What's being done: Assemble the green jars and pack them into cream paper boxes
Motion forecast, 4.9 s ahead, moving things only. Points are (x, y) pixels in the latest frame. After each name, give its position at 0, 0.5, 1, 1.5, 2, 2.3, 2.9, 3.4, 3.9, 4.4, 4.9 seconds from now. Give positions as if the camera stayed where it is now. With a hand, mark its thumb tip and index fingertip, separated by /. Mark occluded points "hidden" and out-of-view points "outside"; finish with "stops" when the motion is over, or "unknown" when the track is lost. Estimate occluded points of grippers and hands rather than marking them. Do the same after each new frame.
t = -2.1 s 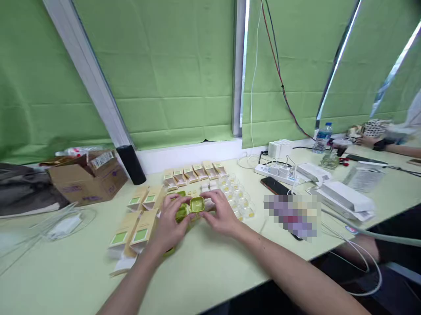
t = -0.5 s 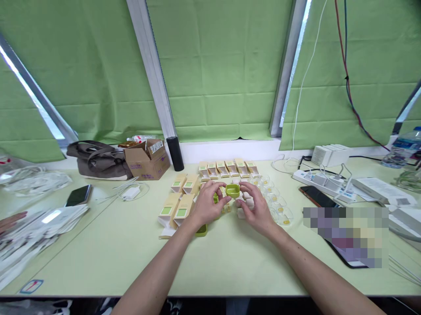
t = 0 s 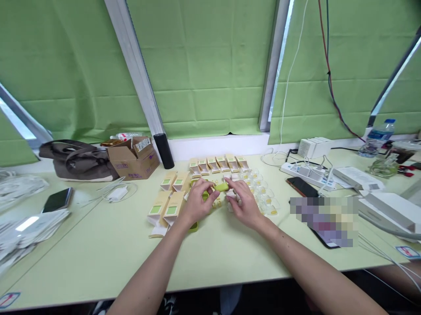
green square jar lid: (222, 186) (219, 189) (221, 188) (224, 191) (209, 185) (209, 183) (206, 182) (212, 186) (216, 190) (217, 192) (218, 194)
small yellow pull loop: hidden hidden hidden hidden hidden (219, 202) (219, 193) (220, 188) (220, 189) stops
left hand: (219, 190)/(216, 192) (211, 185)/(214, 206) (213, 185)/(221, 208) (218, 186)/(218, 190) (214, 194)/(209, 177) (213, 193)/(209, 177) (211, 189)/(207, 175) (215, 193)/(212, 178) (220, 199)/(218, 182) (222, 200)/(219, 184) (221, 199)/(220, 185)
right hand: (229, 196)/(224, 178) (225, 199)/(223, 179) (222, 196)/(222, 183) (223, 201)/(224, 185) (232, 196)/(226, 193) (223, 206)/(221, 207) (227, 191)/(222, 194) (229, 188)/(221, 188) (227, 191)/(216, 188) (224, 190)/(221, 192) (223, 191)/(220, 195)

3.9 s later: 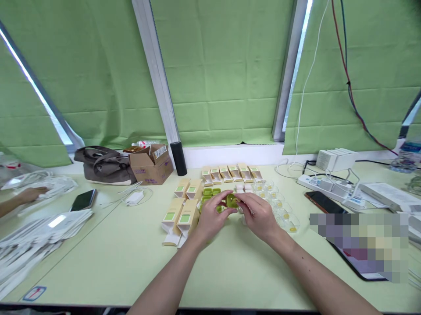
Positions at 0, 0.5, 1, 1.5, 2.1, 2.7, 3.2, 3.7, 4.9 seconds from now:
left hand: (235, 209)/(233, 192) (237, 211)/(234, 193) (236, 210)/(236, 195) (232, 206)/(230, 191) (226, 198)/(228, 199) (231, 199)/(229, 201) (232, 199)/(228, 202) (230, 198)/(227, 200) (232, 205)/(232, 192)
right hand: (243, 202)/(232, 198) (240, 201)/(236, 202) (238, 202)/(235, 205) (240, 207)/(233, 190) (236, 206)/(237, 191) (235, 208)/(235, 194) (234, 208)/(235, 194) (234, 207)/(236, 193) (239, 206)/(233, 198)

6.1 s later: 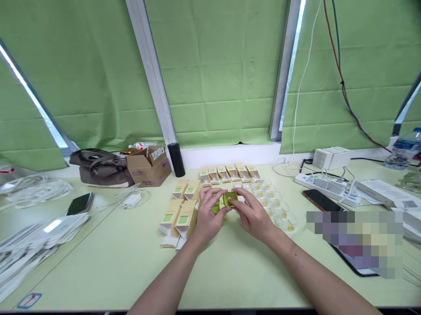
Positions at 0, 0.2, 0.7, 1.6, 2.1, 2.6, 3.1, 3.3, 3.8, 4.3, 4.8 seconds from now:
green square jar lid: (230, 199) (230, 199) (230, 199) (229, 199) (228, 199) (218, 192) (217, 190) (217, 191) (224, 194) stops
white jar insert: hidden hidden hidden hidden hidden (244, 219) (237, 211) (239, 198) (244, 193) (239, 195) (234, 197)
left hand: (229, 205)/(229, 192) (228, 204)/(229, 192) (228, 204)/(229, 191) (221, 198)/(224, 198) (229, 206)/(227, 190) (223, 199)/(215, 184) (222, 197)/(214, 183) (222, 197)/(214, 183) (228, 200)/(222, 184) (226, 198)/(225, 184) (228, 199)/(225, 190)
right hand: (239, 206)/(228, 201) (239, 207)/(227, 201) (238, 206)/(227, 197) (232, 205)/(230, 191) (240, 194)/(234, 188) (246, 223)/(244, 215) (239, 215)/(238, 209) (238, 204)/(239, 194) (241, 200)/(244, 190) (236, 200)/(236, 188) (235, 199)/(235, 193)

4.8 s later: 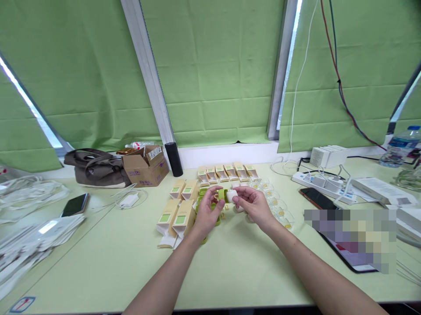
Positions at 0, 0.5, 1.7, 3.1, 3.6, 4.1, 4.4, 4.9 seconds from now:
left hand: (225, 199)/(222, 189) (228, 202)/(223, 192) (229, 204)/(224, 189) (227, 200)/(230, 199) stops
right hand: (232, 198)/(232, 193) (231, 197)/(231, 196) (231, 197)/(229, 192) (228, 208)/(225, 197) (229, 206)/(224, 196) (229, 207)/(225, 192) stops

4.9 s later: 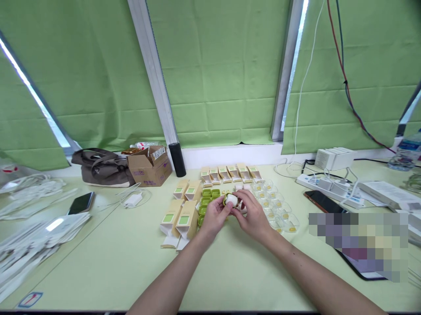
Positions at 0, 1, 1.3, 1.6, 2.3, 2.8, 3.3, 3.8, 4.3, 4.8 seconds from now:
green square jar lid: (227, 200) (232, 204) (232, 201) (226, 197) (216, 192) stops
small yellow pull loop: hidden (234, 209) (232, 203) (221, 195) hidden hidden hidden hidden hidden hidden
white jar insert: (232, 201) hidden hidden (232, 199) (217, 188) (217, 189) (214, 188) (215, 189) (218, 190) (220, 191)
clear jar with yellow sticker: (291, 227) (291, 227) (291, 227) (291, 227) (291, 227) (275, 224) (243, 183) (253, 189) (247, 193) (246, 191)
left hand: (235, 203)/(235, 199) (228, 209)/(235, 196) (233, 208)/(231, 193) (230, 199)/(228, 196) (213, 192)/(215, 190) (212, 192)/(215, 192) (210, 191)/(213, 189) (210, 192)/(214, 190) (213, 193)/(214, 191) (216, 194)/(217, 189)
right hand: (234, 206)/(231, 195) (238, 198)/(240, 192) (245, 193)/(241, 192) (248, 192)/(243, 190) (278, 207)/(274, 207) (284, 221)/(280, 225) (247, 186)/(249, 185) (260, 182)/(247, 184) (250, 187)/(247, 182) (243, 193)/(244, 177)

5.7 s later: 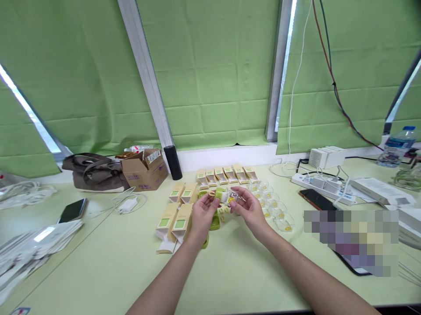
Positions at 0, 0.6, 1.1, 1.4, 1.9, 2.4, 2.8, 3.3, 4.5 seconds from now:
green square jar lid: (219, 194) (219, 195) (221, 197) (222, 198) (230, 195) (228, 196) (228, 196) (227, 197) (226, 202)
white jar insert: (224, 197) (224, 198) (227, 200) (228, 202) (230, 201) (229, 200) (228, 200) (229, 201) (233, 200)
left hand: (221, 199)/(218, 194) (220, 197)/(218, 194) (221, 199)/(217, 194) (222, 199)/(219, 194) (224, 201)/(218, 191) (227, 203)/(222, 193) (226, 202)/(221, 192) (226, 204)/(221, 196) (231, 209)/(225, 195)
right hand: (230, 202)/(232, 190) (229, 204)/(230, 193) (228, 205)/(230, 195) (228, 205)/(230, 195) (232, 203)/(235, 194) (228, 203)/(231, 190) (225, 210)/(230, 189) (224, 209)/(228, 190) (238, 210)/(232, 191)

